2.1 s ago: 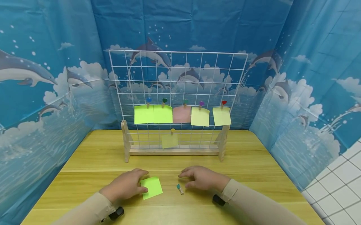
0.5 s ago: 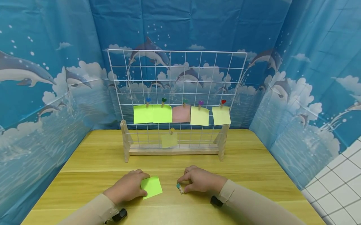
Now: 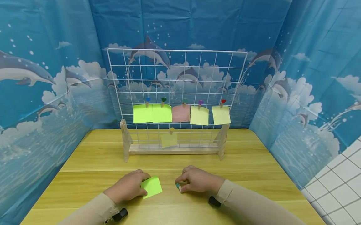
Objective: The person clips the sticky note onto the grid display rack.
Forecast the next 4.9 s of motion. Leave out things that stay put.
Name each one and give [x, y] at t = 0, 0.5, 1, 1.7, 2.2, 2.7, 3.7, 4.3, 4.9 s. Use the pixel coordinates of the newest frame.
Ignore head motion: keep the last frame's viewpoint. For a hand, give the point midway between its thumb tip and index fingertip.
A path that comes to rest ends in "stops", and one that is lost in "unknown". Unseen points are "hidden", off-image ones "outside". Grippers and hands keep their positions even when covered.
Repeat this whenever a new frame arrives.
neon green sticky note: [152, 187] [152, 187] [152, 187] [152, 188] [153, 187] [155, 184] [165, 169] [170, 159] [175, 155]
mini wooden clothespin with teal heart: [179, 187] [179, 186] [181, 186] [181, 184] [181, 184] [184, 179] [191, 164] [193, 159] [195, 154]
left hand: [154, 186] [155, 187] [155, 187] [156, 182] [157, 179] [159, 176] [166, 160] [173, 152] [177, 145]
right hand: [183, 188] [183, 188] [184, 189] [185, 188] [185, 185] [189, 179] [195, 163] [198, 159] [201, 154]

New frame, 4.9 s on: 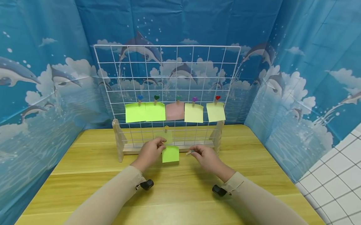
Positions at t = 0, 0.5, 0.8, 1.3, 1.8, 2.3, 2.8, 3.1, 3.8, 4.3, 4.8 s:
neon green sticky note: [170, 154] [174, 151] [176, 148] [179, 145] [181, 142] [182, 140] stops
mini wooden clothespin with teal heart: [190, 152] [191, 150] [192, 150] [192, 149] [193, 149] [195, 148] [196, 146] [195, 140] [190, 131] [188, 129] [185, 130]
left hand: [172, 144] [176, 140] [178, 138] [179, 134] [181, 131] stops
right hand: [196, 152] [198, 150] [199, 149] [200, 149] [201, 148] [202, 148] [203, 146] [201, 140] [194, 130] [191, 128] [190, 129]

